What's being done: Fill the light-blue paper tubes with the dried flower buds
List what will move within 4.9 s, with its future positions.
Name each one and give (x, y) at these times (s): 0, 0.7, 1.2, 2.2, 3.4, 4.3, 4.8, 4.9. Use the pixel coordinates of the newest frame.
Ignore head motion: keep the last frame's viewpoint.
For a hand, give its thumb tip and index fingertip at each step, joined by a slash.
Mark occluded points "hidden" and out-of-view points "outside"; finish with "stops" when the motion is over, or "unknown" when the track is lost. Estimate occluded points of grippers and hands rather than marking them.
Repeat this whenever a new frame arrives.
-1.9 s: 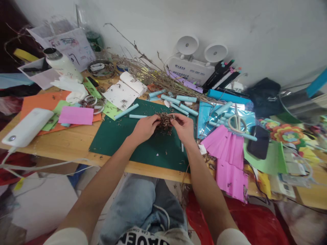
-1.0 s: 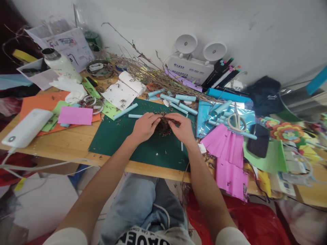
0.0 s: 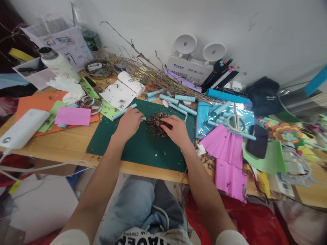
light-blue paper tube: (140, 118) (145, 111) (145, 112) hidden hidden (149, 115) (151, 118) (151, 117)
left hand: (143, 119)/(145, 119) (147, 113)/(147, 108) (147, 114)/(147, 109) (157, 122)/(158, 122) (158, 123)/(158, 121) (150, 116)/(152, 113) (153, 119)/(154, 113) (153, 119)/(154, 114)
right hand: (162, 124)/(159, 120) (164, 123)/(161, 120) (169, 120)/(165, 118) (166, 120)/(164, 120) (168, 119)/(165, 120) (159, 126)/(157, 122) (167, 116)/(163, 116) (161, 114)/(158, 113)

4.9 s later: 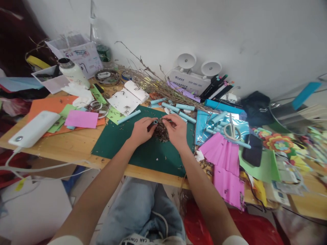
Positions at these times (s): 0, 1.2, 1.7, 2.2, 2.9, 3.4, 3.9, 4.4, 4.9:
long translucent white stick: (186, 126) (186, 126) (186, 126) (186, 126) (186, 126) (186, 126) (182, 139) (177, 103) (164, 101)
left hand: (156, 125)/(158, 120) (153, 124)/(156, 120) (154, 123)/(155, 118) (153, 124)/(154, 121) (153, 124)/(154, 122) (155, 124)/(153, 122) (156, 124)/(155, 123) (155, 123)/(155, 122) (154, 122)/(153, 125)
right hand: (165, 120)/(162, 120) (155, 122)/(151, 121) (171, 132)/(171, 130) (154, 119)/(151, 119) (157, 122)/(155, 120) (175, 128)/(178, 128) (180, 142)/(181, 147) (159, 113)/(160, 114) (155, 116)/(154, 118)

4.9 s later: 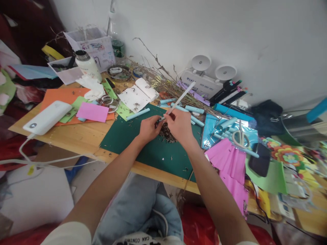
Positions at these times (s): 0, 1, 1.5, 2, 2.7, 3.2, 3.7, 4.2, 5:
long translucent white stick: (179, 101) (185, 100) (189, 101) (182, 101) (183, 99) (186, 100) (192, 99) (190, 102) (183, 104)

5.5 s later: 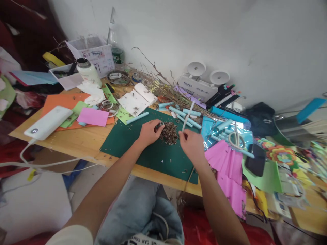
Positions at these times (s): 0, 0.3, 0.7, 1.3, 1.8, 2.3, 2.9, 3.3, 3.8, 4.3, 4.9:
long translucent white stick: (186, 119) (181, 137) (178, 142) stops
right hand: (181, 132)/(182, 139) (179, 145)/(184, 150) (181, 139)/(183, 143) (178, 130)/(174, 129) (177, 128)/(175, 127) (168, 126)/(167, 125) (173, 127)/(170, 126) (167, 127)/(165, 125) (170, 126)/(171, 126) (167, 128)/(165, 127) (170, 127)/(167, 125)

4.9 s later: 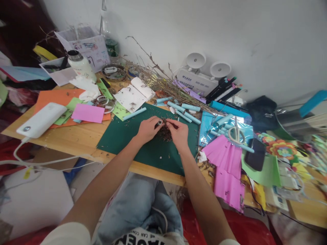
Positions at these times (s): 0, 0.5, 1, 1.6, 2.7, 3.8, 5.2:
right hand: (168, 123)/(165, 121) (171, 120)/(170, 118) (164, 121)/(161, 122) (164, 124)/(159, 122) (164, 123)/(161, 124) (162, 123)/(162, 124) (173, 123)/(170, 122)

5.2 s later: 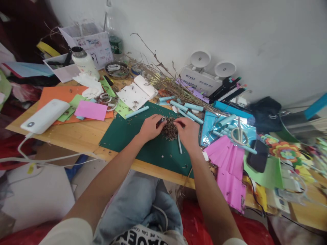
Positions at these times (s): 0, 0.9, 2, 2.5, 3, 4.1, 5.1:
long translucent white stick: (179, 142) (179, 142) (179, 142) (179, 142) (179, 142) (188, 122) (196, 97)
right hand: (176, 122)/(173, 121) (168, 119)/(165, 119) (168, 120)/(164, 120) (167, 122)/(162, 121) (167, 120)/(164, 121) (184, 125)/(185, 132) (172, 109)/(170, 111)

